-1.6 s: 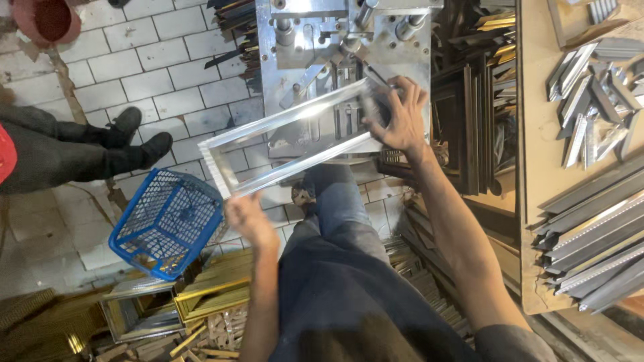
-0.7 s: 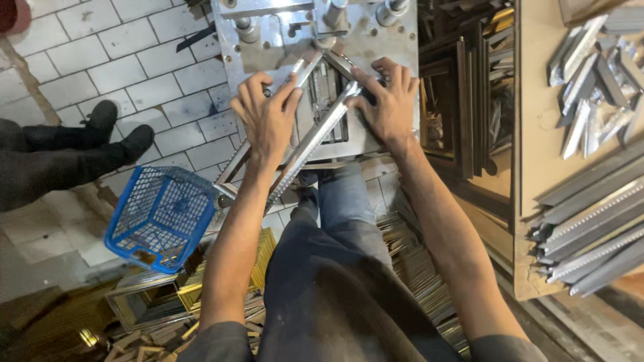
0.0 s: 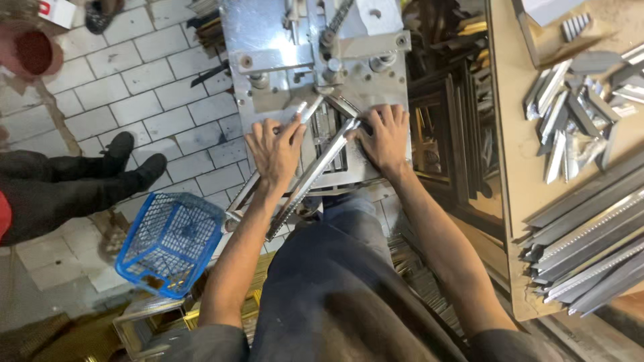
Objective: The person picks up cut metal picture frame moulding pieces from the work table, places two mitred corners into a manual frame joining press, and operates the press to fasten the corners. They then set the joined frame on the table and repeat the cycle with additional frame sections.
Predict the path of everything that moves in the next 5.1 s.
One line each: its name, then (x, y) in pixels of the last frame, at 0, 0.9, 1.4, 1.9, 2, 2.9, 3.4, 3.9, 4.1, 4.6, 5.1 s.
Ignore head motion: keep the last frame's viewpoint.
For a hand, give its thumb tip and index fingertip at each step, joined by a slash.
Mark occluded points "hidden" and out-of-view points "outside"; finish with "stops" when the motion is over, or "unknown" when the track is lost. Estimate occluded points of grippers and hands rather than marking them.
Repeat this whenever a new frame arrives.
silver rectangular picture frame: (294, 166) (364, 185) outside stops
short silver moulding piece: hidden hidden hidden hidden hidden (319, 214) (306, 126) (309, 109) (309, 110) (309, 113) (309, 106)
long silver moulding strip: hidden hidden hidden hidden hidden (629, 255) (383, 136) (384, 140) (384, 142) (387, 146) (385, 138)
left hand: (302, 129)/(298, 119) (279, 195)/(251, 181) (313, 163)/(298, 153) (307, 162)/(291, 156) (325, 158)/(310, 154) (314, 222)/(310, 210) (297, 151)/(299, 137) (305, 126)/(298, 115) (306, 129)/(296, 119) (305, 132)/(296, 130) (301, 125)/(294, 125)
right hand: (348, 135)/(362, 117) (414, 208)/(413, 197) unknown

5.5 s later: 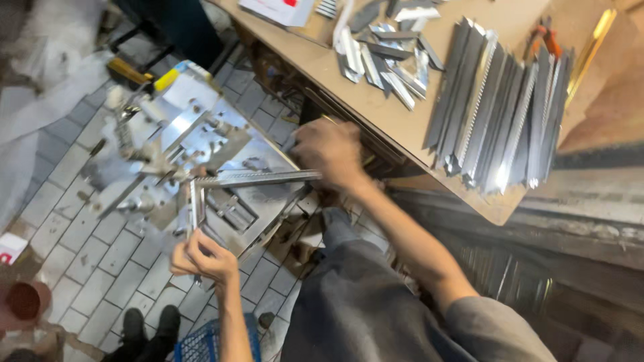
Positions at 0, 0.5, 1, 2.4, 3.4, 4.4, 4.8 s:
short silver moulding piece: (194, 209) (202, 213) (202, 213) (202, 213) (202, 213) outside (201, 317)
long silver moulding strip: (260, 179) (270, 194) (270, 194) (270, 194) (270, 194) (210, 264) (194, 240)
short silver moulding piece: hidden (342, 58) (354, 73) (200, 190) (203, 195) (233, 175) (234, 169)
long silver moulding strip: hidden (511, 103) (532, 170) (282, 173) (272, 172) (286, 222) (265, 234)
left hand: (204, 226)/(201, 224) (340, 83)/(356, 66) (356, 66)/(352, 60) (208, 204)/(197, 202) (209, 208)/(207, 211) (218, 293)/(205, 283) (209, 248)/(196, 233)
right hand: (315, 149)/(317, 133) (500, 122)/(512, 114) (558, 122)/(561, 119) (270, 186)/(256, 175) (246, 180)/(239, 173) (276, 190)/(250, 189) (261, 186)/(247, 181)

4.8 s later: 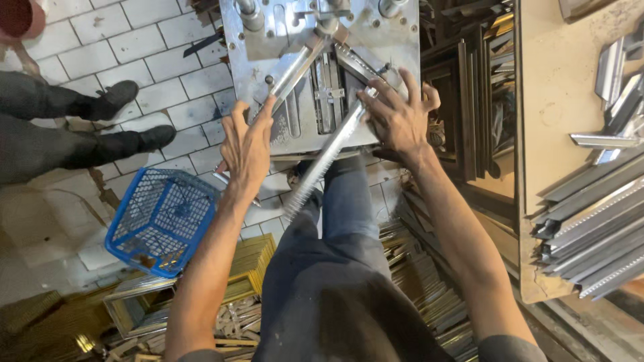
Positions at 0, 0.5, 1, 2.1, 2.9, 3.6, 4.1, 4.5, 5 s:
short silver moulding piece: (233, 186) (231, 185) (232, 180) hidden (340, 67) (338, 46) (325, 43) (365, 128) hidden
long silver moulding strip: (270, 106) (273, 112) (270, 116) (142, 184) (316, 145) (323, 119) (312, 113) (296, 189) outside
short silver moulding piece: (356, 66) (345, 67) (352, 71) hidden (234, 193) (255, 170) (243, 157) hidden hidden
long silver moulding strip: (330, 153) (313, 144) (312, 146) (156, 213) (275, 116) (290, 91) (275, 82) (300, 137) outside
left hand: (271, 124)/(273, 100) (302, 93)/(297, 76) (302, 94)/(298, 80) (50, 292)/(80, 254) (302, 104)/(299, 86) (304, 76)/(305, 54) (300, 64)/(284, 28) (267, 162)/(242, 144) (315, 117)/(302, 100)
right hand: (364, 106)/(357, 90) (352, 98)/(378, 74) (361, 95)/(372, 78) (353, 94)/(362, 65) (349, 98)/(359, 72) (364, 82)/(376, 67) (347, 70)/(351, 42) (367, 175)/(368, 154) (584, 40)/(606, 33)

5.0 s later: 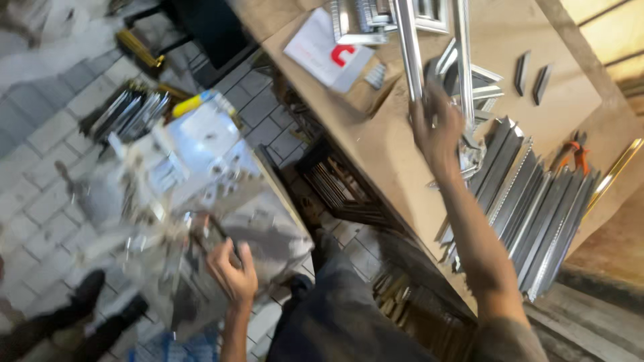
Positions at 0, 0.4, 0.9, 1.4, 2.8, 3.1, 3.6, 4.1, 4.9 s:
short grey-backed moulding piece: (521, 73) (521, 73) (524, 73) (468, 84) (238, 311) (219, 271) (191, 222) (190, 227) (199, 221)
short grey-backed moulding piece: (541, 84) (541, 84) (510, 90) (476, 95) (243, 316) (178, 295) hidden hidden hidden
long silver moulding strip: hidden hidden hidden hidden (562, 197) (360, 216) (270, 205) (280, 213) (282, 215)
left hand: (242, 245)/(223, 239) (233, 260)/(219, 255) (229, 256)/(213, 255) (224, 251)/(210, 250) (238, 319)/(237, 305) (219, 282)/(213, 276) (202, 231)/(189, 226) (202, 238)/(188, 236) (204, 236)/(194, 237)

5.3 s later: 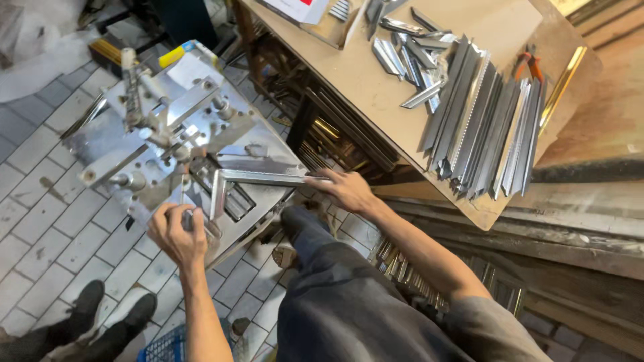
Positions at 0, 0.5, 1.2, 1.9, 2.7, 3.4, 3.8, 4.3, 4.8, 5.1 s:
short grey-backed moulding piece: (188, 219) (173, 218) (212, 220) (274, 259) (242, 262) (192, 177) (195, 183) (202, 181) (192, 181) (214, 230)
long silver moulding strip: (274, 179) (440, 37) (440, 59) stops
long silver moulding strip: hidden hidden hidden (514, 124) (493, 95) (269, 161) (269, 163) (276, 164) (278, 161) (268, 200)
left hand: (199, 212)/(187, 209) (187, 223)/(166, 222) (239, 214)/(209, 217) (282, 260)/(277, 261) (247, 272)/(240, 265) (201, 191)/(188, 187) (205, 196)/(187, 196) (212, 200)/(201, 202) (198, 194)/(190, 195) (258, 230)/(242, 224)
right hand: (325, 193)/(304, 180) (428, 67)/(439, 48) (378, 123)/(374, 113) (494, 151)/(499, 142) (484, 148)/(497, 132) (264, 171)/(253, 161) (245, 170)/(235, 161) (248, 172)/(239, 165) (247, 171)/(234, 157) (306, 203)/(312, 183)

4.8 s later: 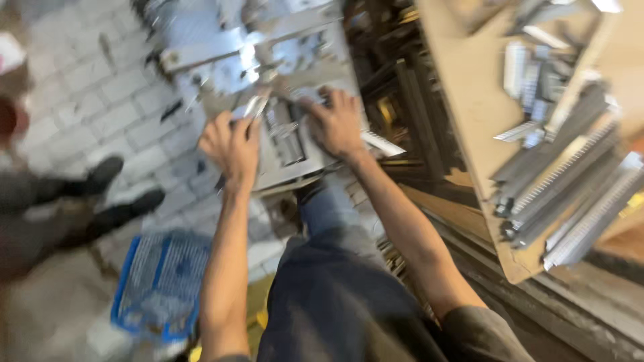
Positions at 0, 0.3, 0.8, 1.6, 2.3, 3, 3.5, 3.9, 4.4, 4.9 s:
short grey-backed moulding piece: hidden hidden hidden hidden (305, 111) (295, 97) (301, 102) (305, 103) (258, 170) (209, 242)
short grey-backed moulding piece: (256, 107) (258, 165) (262, 221) (252, 240) (202, 246) (211, 225) (214, 225) (207, 223) (254, 171) (300, 120)
long silver moulding strip: (574, 85) (574, 85) (575, 72) (394, 139) (300, 191) (283, 165) (283, 166) (275, 184) (162, 266) (233, 175)
long silver moulding strip: (347, 126) (319, 159) (316, 187) (325, 204) (234, 171) (237, 151) (241, 157) (245, 143) (162, 233) (285, 187)
left hand: (255, 122)/(247, 120) (296, 183)/(284, 170) (313, 190)/(318, 174) (306, 202)/(306, 192) (247, 173)/(245, 152) (262, 127)/(252, 114) (263, 133)/(257, 122) (240, 164)/(213, 153) (23, 326)/(54, 282) (290, 131)/(272, 111)
right hand: (312, 121)/(307, 102) (354, 179)/(367, 161) (547, 113)/(573, 107) (322, 191)/(326, 157) (320, 157)/(318, 128) (305, 126)/(315, 99) (313, 124)/(323, 107) (309, 144)/(313, 121) (310, 128)/(314, 98) (306, 136)/(311, 104)

